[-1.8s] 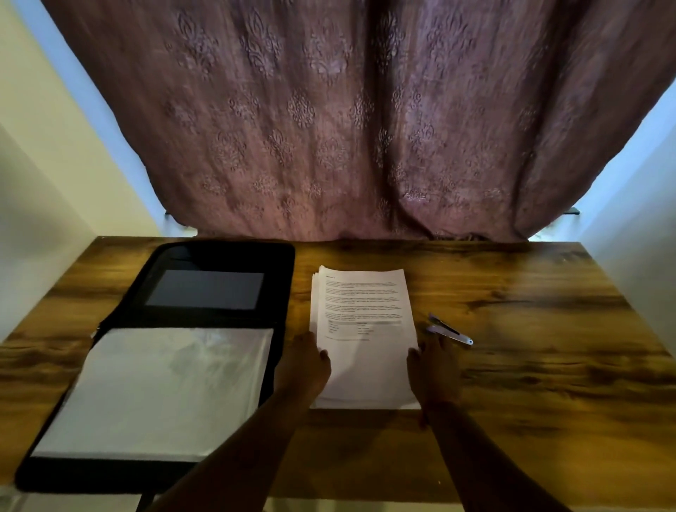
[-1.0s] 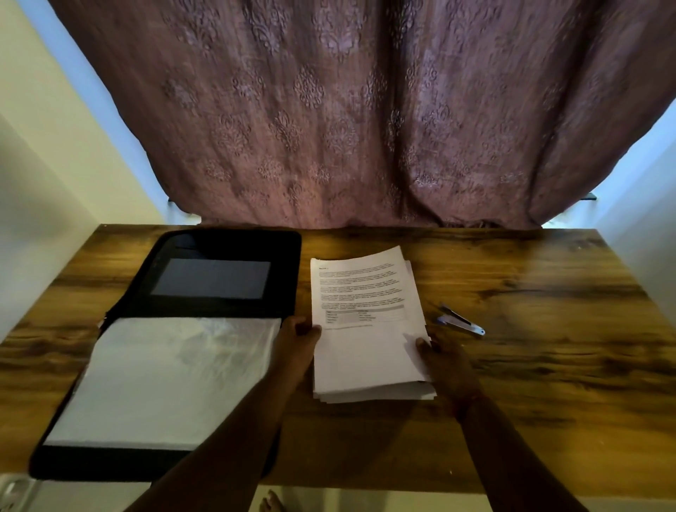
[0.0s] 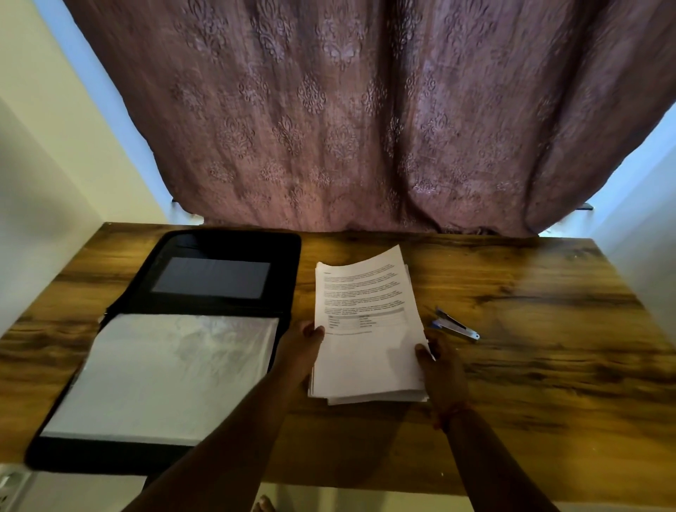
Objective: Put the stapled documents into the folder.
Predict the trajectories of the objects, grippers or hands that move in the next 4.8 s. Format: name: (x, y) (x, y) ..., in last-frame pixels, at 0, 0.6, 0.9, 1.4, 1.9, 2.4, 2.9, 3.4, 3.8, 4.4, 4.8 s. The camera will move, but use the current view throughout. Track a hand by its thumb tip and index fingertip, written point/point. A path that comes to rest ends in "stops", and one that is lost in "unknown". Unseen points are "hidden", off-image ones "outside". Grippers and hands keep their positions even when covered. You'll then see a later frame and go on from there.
stapled printed document: (368, 325) (367, 333) (373, 330) (341, 337) (307, 346) (278, 339) (298, 330) (383, 337) (373, 351) (347, 383) (346, 382)
left hand: (319, 327)/(317, 322) (326, 339)/(332, 319) (330, 336)/(336, 316) (302, 326)/(305, 317) (260, 330)/(268, 325) (241, 340)/(247, 334) (259, 331)/(267, 327) (257, 375)/(249, 371) (237, 381)/(235, 383) (236, 373)/(233, 377) (235, 381)/(233, 388)
right hand: (417, 345)/(421, 332) (411, 352)/(422, 341) (415, 354)/(424, 340) (394, 348)/(390, 334) (365, 352)/(374, 346) (307, 367)/(314, 363) (320, 358)/(337, 341) (416, 366)/(420, 356) (406, 378)/(409, 364) (384, 406)/(392, 390) (387, 412)/(395, 395)

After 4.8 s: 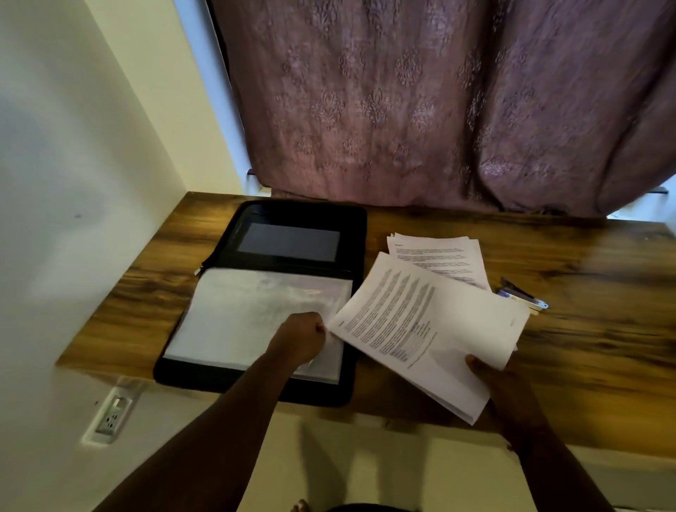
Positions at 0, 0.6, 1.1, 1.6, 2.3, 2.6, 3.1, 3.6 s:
stapled printed document: (428, 330) (425, 330) (407, 339) (419, 330) (409, 334) (405, 328) (368, 322) (322, 320)
left hand: (321, 326)/(320, 333) (320, 316)/(318, 325) (325, 344)/(321, 332) (329, 333)/(324, 324) (332, 303)/(330, 301) (338, 299)/(336, 296) (337, 336)/(332, 320) (336, 336)/(330, 314)
right hand: (470, 356)/(475, 343) (463, 359)/(470, 347) (450, 354)/(453, 338) (463, 358)/(457, 349) (467, 364)/(458, 367) (454, 353)/(449, 350) (415, 312)/(416, 301) (388, 306)/(387, 300)

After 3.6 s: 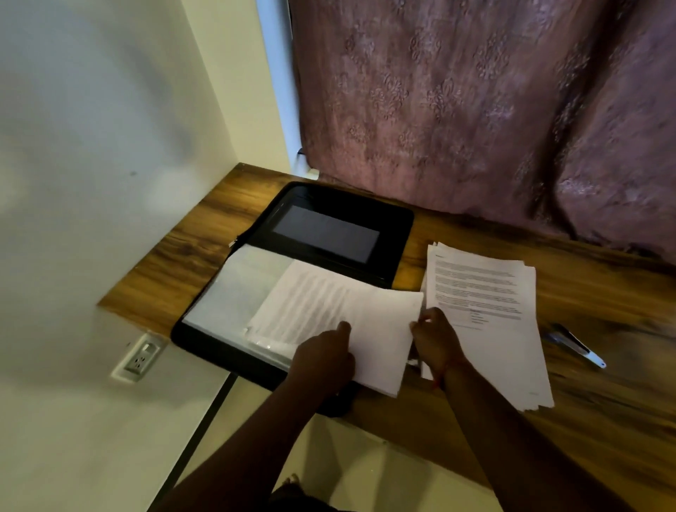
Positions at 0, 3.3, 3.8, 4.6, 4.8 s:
stapled printed document: (338, 322) hidden hidden (278, 312) (278, 312)
clear plastic sleeve: (280, 311) (294, 308) (297, 311) (276, 317) (276, 317)
left hand: (347, 345)/(346, 319) (178, 300)/(191, 314) (182, 313)/(187, 318) (298, 329)/(304, 302) (317, 353)/(323, 317)

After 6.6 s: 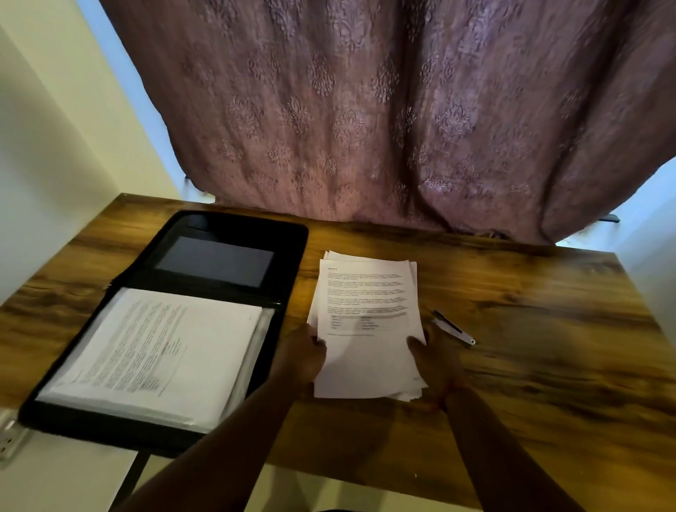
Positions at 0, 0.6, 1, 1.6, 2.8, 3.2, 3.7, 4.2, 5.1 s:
stapled printed document: (164, 354) (164, 354) (164, 354) (164, 354) (201, 254) (221, 261) stops
stapled printed document: (368, 327) (335, 312) (308, 314) (355, 311) (374, 331) (374, 331) (364, 349) (350, 337) (367, 333)
clear plastic sleeve: (162, 358) (162, 358) (162, 358) (162, 355) (195, 253) (219, 261) stops
left hand: (321, 341)/(324, 341) (272, 311)/(277, 305) (226, 335)/(237, 330) (195, 411)/(210, 391) (175, 260)/(177, 237) (202, 292)/(206, 266) (264, 327)/(274, 316) (292, 328)/(303, 315) (249, 380)/(233, 369)
right hand: (411, 335)/(412, 325) (384, 327)/(377, 316) (308, 355)/(316, 340) (339, 370)/(358, 352) (249, 241)/(249, 245) (277, 251)/(276, 251) (379, 332)/(382, 326) (372, 362)/(377, 357) (387, 376)/(399, 362)

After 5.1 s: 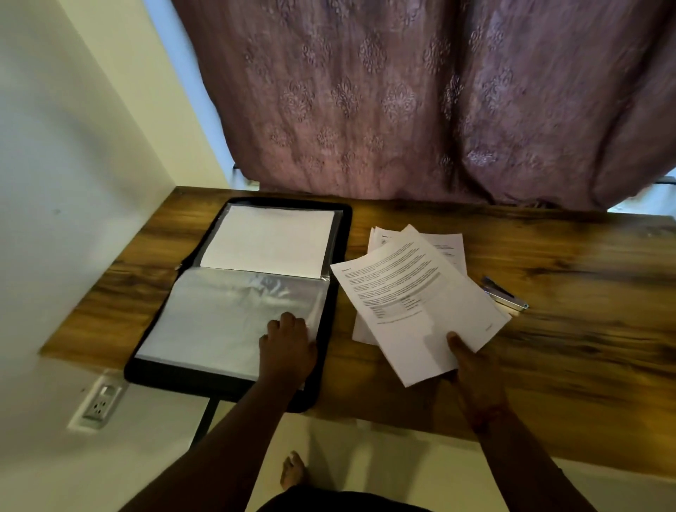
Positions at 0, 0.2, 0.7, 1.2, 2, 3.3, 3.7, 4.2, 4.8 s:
stapled printed document: (416, 304) (418, 307) (405, 327) (395, 345) (368, 345) (365, 311) (335, 330) (292, 327) (244, 315)
left hand: (314, 343)/(299, 334) (306, 332)/(298, 330) (288, 317)/(281, 322) (280, 330)/(278, 330) (304, 355)/(296, 345) (312, 279)/(310, 279) (302, 334)/(300, 317) (311, 350)/(304, 327) (314, 338)/(307, 336)
right hand: (449, 332)/(457, 322) (452, 336)/(461, 325) (441, 355)/(446, 342) (441, 372)/(442, 360) (417, 372)/(412, 356) (399, 329)/(410, 329) (381, 312)/(383, 306) (354, 317)/(354, 320) (315, 317)/(314, 316)

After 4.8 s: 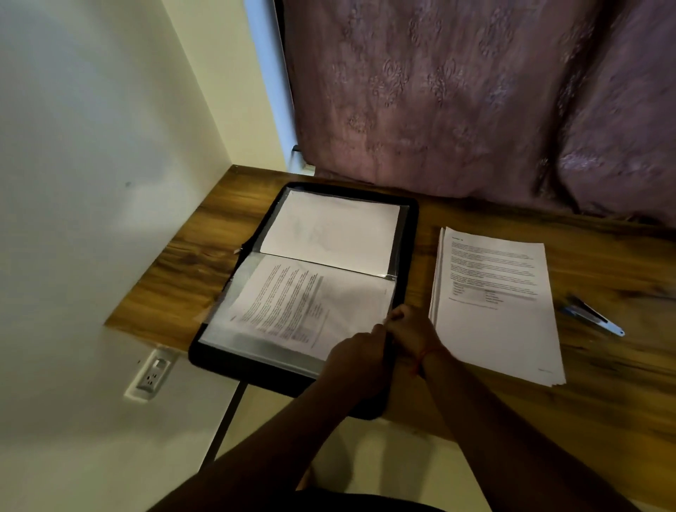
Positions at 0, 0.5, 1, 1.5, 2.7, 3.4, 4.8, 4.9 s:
stapled printed document: (308, 309) (284, 308) (289, 298) (309, 227) (327, 230) stops
stapled printed document: (499, 303) (499, 303) (499, 303) (499, 303) (499, 303) (494, 300) (482, 314) (478, 303)
clear plastic sleeve: (299, 317) (291, 316) (296, 305) (310, 228) (327, 230) stops
left hand: (392, 345)/(382, 341) (317, 344)/(327, 334) (220, 337)/(226, 317) (242, 211)/(242, 216) (329, 286)/(330, 258) (454, 319)/(447, 303) (432, 329)/(438, 314) (422, 321)/(427, 306)
right hand: (385, 320)/(384, 319) (368, 328)/(367, 334) (358, 337)/(349, 330) (392, 204)/(391, 206) (362, 276)/(379, 255) (535, 335)/(563, 334) (534, 331)/(537, 328) (541, 325)/(543, 313)

